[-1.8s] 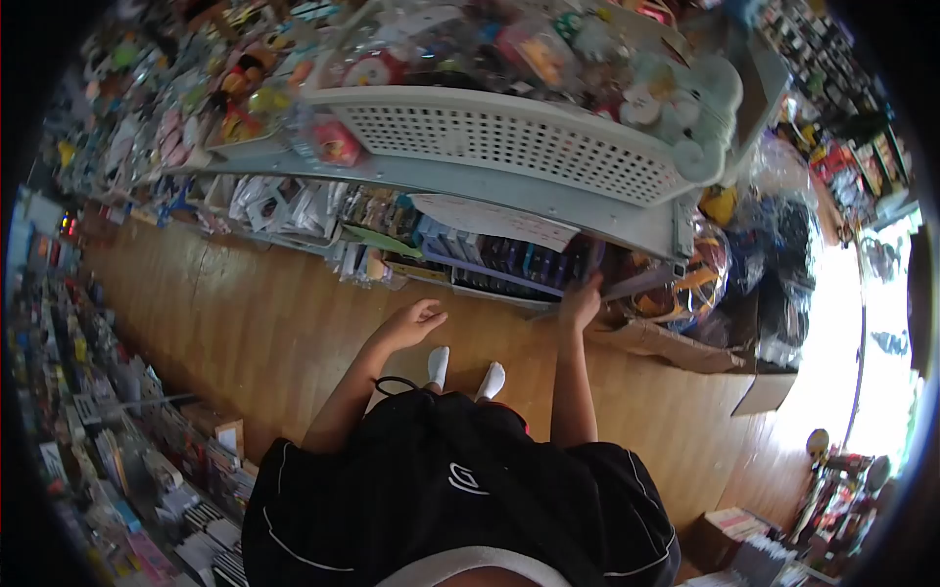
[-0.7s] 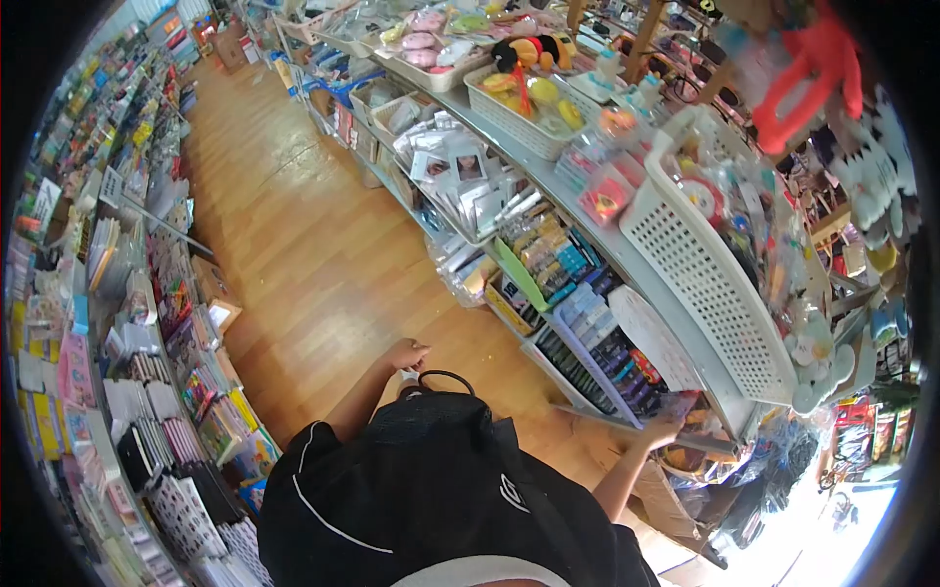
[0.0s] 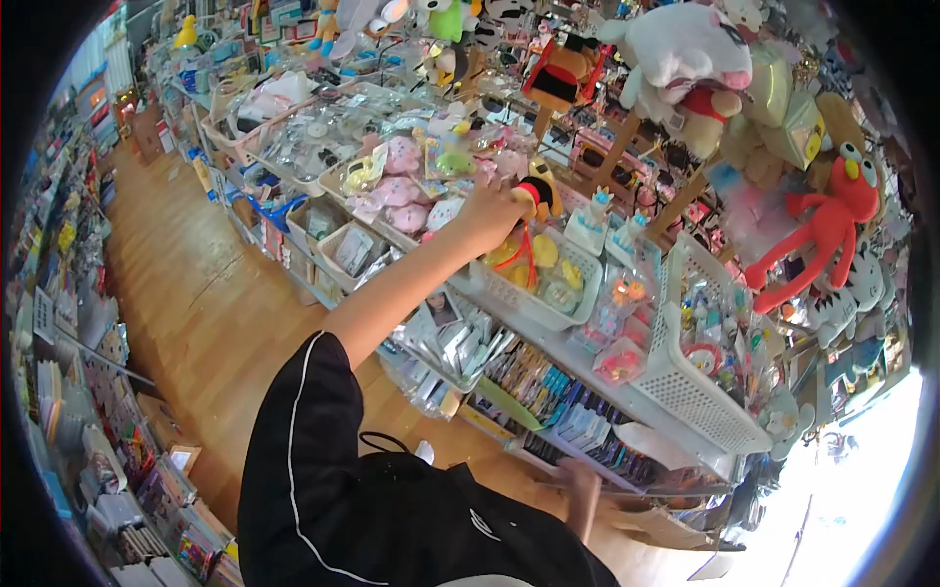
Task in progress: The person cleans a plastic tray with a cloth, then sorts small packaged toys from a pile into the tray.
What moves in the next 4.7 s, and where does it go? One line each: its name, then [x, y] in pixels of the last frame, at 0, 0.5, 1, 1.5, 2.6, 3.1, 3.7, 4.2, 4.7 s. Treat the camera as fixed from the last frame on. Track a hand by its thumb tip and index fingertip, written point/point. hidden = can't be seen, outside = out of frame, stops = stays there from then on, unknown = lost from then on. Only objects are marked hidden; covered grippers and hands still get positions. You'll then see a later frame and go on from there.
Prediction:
teddy bear with graduation cap: [538, 194] [560, 166] [498, 171] [499, 161] [577, 81] hidden hidden [478, 50] [478, 50]
packaged yellow plush toy with black patch: hidden hidden hidden hidden [538, 167] [538, 167] [536, 164] [495, 140] [489, 151]
left hand: [514, 218]/[525, 208] [542, 155]/[540, 137] [521, 123]/[523, 128] [529, 128]/[531, 135] outside/[588, 14] unknown
right hand: [573, 463]/[566, 463] [592, 258]/[602, 237] [493, 170]/[489, 145] [541, 138]/[546, 125] [593, 172]/[590, 168] unknown

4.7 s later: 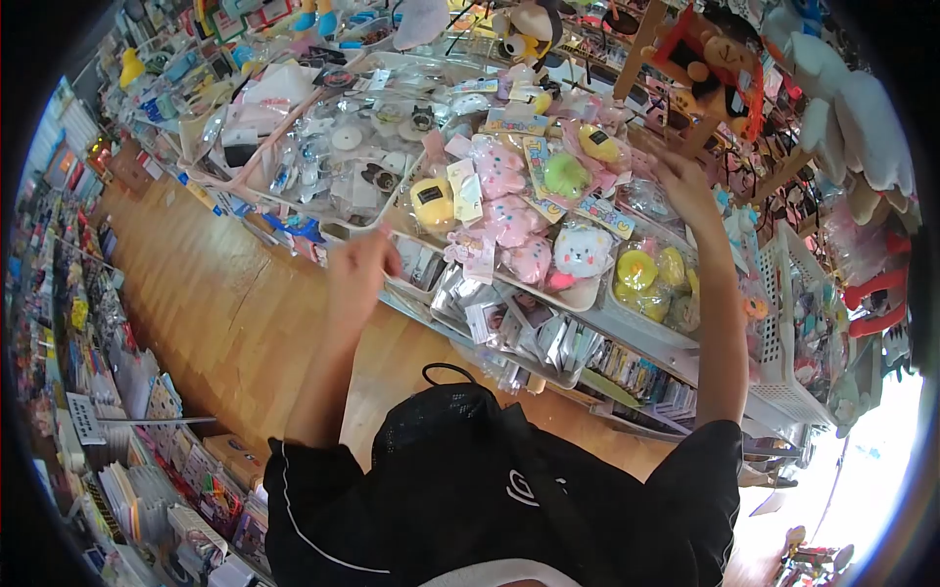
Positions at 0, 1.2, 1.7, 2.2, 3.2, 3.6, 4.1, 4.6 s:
white plastic tray: [513, 205] [505, 229] [487, 291] [452, 444] [689, 586] outside outside [762, 581]
packaged yellow plush toy with black patch: [598, 142] [588, 137] [576, 205] [595, 328] [691, 584] outside outside outside
bunch of packaged white, pink and green toys: [583, 251] [588, 267] [541, 378] [526, 503] outside outside outside outside
pile of small packaged plush toys: [514, 185] [511, 201] [492, 269] [454, 429] [694, 586] outside outside [764, 582]
left hand: [387, 225]/[396, 237] [407, 263]/[420, 258] [337, 345]/[357, 336] [340, 477]/[355, 462] [645, 552]/[648, 544] [713, 561]/[708, 563] [734, 575]/[730, 576] [763, 559]/[757, 562]
right hand: [653, 155]/[654, 146] [671, 225]/[673, 213] [716, 321]/[718, 311] [671, 422]/[672, 386] outside outside outside outside

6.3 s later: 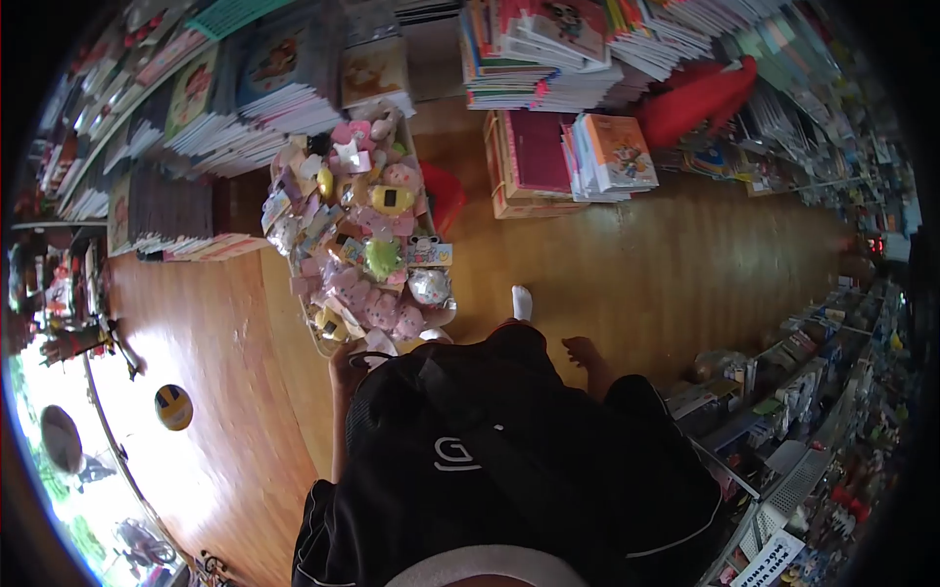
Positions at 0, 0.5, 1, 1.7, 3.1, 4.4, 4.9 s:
white plastic tray: [366, 238] [417, 235] [408, 254] [353, 281] [377, 248] [401, 230] [392, 233]
gray cloth: [419, 186] [419, 186] [419, 186] [419, 186] [438, 202] [477, 226] [475, 213]
packaged yellow plush toy with black patch: [391, 198] [416, 185] [403, 208] [351, 246] [382, 214] [437, 207] [418, 199]
bunch of packaged white, pink and green toys: [429, 286] [470, 248] [465, 246] [393, 262] [412, 247] [440, 246] [432, 243]
pile of small packaged plush toys: [360, 230] [410, 228] [402, 251] [349, 280] [373, 245] [402, 225] [391, 230]
left hand: [354, 346]/[363, 339] [440, 332]/[443, 319] [456, 342]/[455, 326] [386, 322]/[384, 315] [384, 300]/[385, 291] [385, 273]/[388, 265] [383, 288]/[385, 279]
right hand: [562, 338]/[566, 343] [627, 261]/[627, 260] [614, 266]/[616, 267] [477, 221]/[477, 221] [439, 220]/[445, 207] [484, 223]/[484, 216] [478, 212]/[485, 202]

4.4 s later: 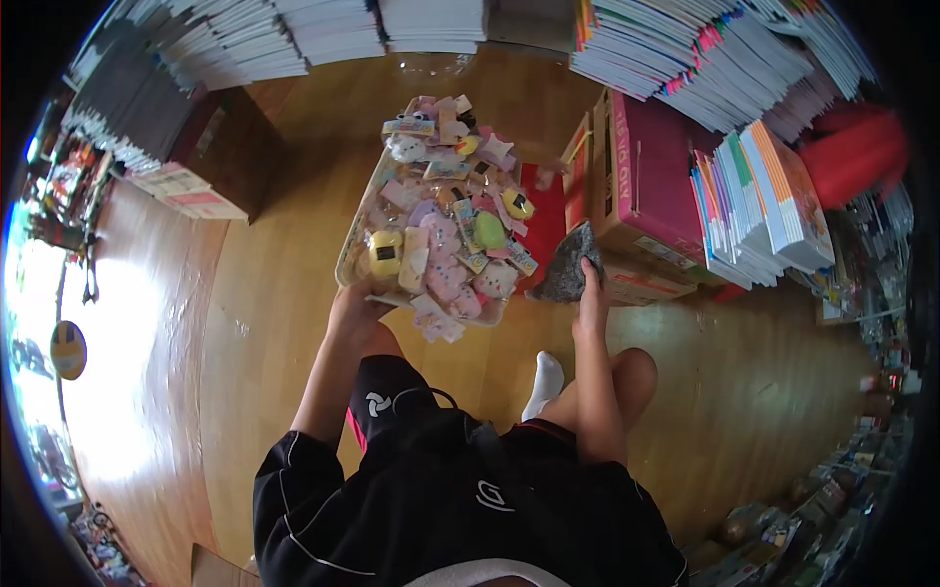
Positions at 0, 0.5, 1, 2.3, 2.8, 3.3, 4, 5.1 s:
white plastic tray: [436, 220] [419, 229] [400, 206] outside hidden hidden outside [434, 226]
gray cloth: [570, 267] [571, 246] [520, 229] hidden [590, 134] stops
packaged yellow plush toy with black patch: [517, 203] [485, 185] [455, 148] hidden hidden hidden hidden [479, 163]
bunch of packaged white, pink and green toys: [496, 277] [481, 271] [460, 258] [763, 15] hidden hidden hidden [623, 165]
pile of small packaged plush toys: [441, 213] [423, 222] [397, 204] outside outside outside outside [422, 238]
left hand: [376, 286]/[388, 277] [366, 316]/[376, 305] [339, 315]/[359, 298] unknown
right hand: [590, 261]/[588, 254] [582, 241]/[591, 235] [523, 241]/[539, 212] unknown

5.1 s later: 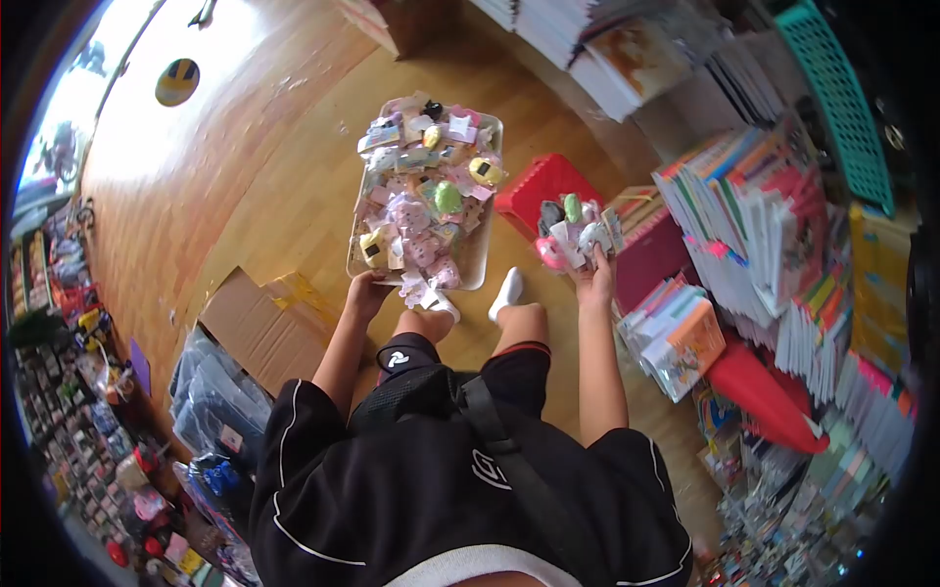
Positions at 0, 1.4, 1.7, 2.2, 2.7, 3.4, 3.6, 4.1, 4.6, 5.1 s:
white plastic tray: [427, 200] [440, 170] [427, 172] [445, 153] [495, 172] [541, 185] [555, 193] [545, 208] [550, 198] [563, 199]
gray cloth: [551, 214] [551, 214] [551, 214] [543, 261] [557, 249] [568, 268] [557, 270] [471, 267] [539, 249] [553, 244]
bunch of packaged white, pink and green toys: [577, 236] [500, 228] stops
pile of small packaged plush toys: [425, 194] [469, 166] stops
left hand: [376, 273]/[386, 269] [409, 207]/[399, 187] [388, 223]/[371, 201] [415, 198]/[421, 194] [437, 208]/[442, 207] [481, 209]/[486, 201] [502, 210]/[507, 207] [487, 224]/[493, 209] [543, 218]/[554, 195] [525, 218]/[536, 203]
right hand: [595, 244]/[602, 235] [510, 212]/[505, 206] [556, 232]/[552, 223] [560, 236]/[570, 229] [578, 221]/[592, 217] [606, 255]/[616, 248] [596, 253]/[602, 246] [514, 236]/[511, 228] [588, 230]/[583, 220] [589, 218]/[587, 210]

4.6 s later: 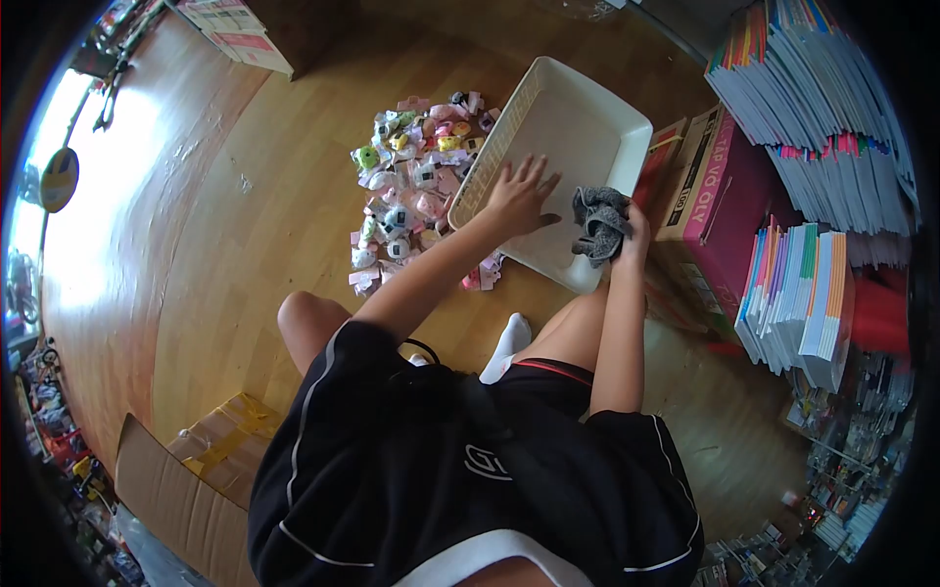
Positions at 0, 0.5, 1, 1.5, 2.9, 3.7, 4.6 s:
white plastic tray: [555, 169] [573, 166] [563, 155] [565, 161] [554, 179] [564, 200] [455, 231]
gray cloth: [599, 223] [589, 214] [525, 186] [539, 164] [649, 149] [474, 175] [557, 78]
left hand: [550, 212]/[554, 173] [523, 219]/[534, 190] [476, 193]/[483, 191] [485, 202]/[491, 197] [481, 217]/[472, 206] [465, 196]/[464, 184] [343, 210]/[360, 187]
right hand: [622, 207]/[610, 195] [617, 188]/[606, 184] [517, 189]/[505, 174] [513, 163]/[517, 137] [624, 157]/[622, 157] [472, 187]/[468, 174] [577, 51]/[582, 51]

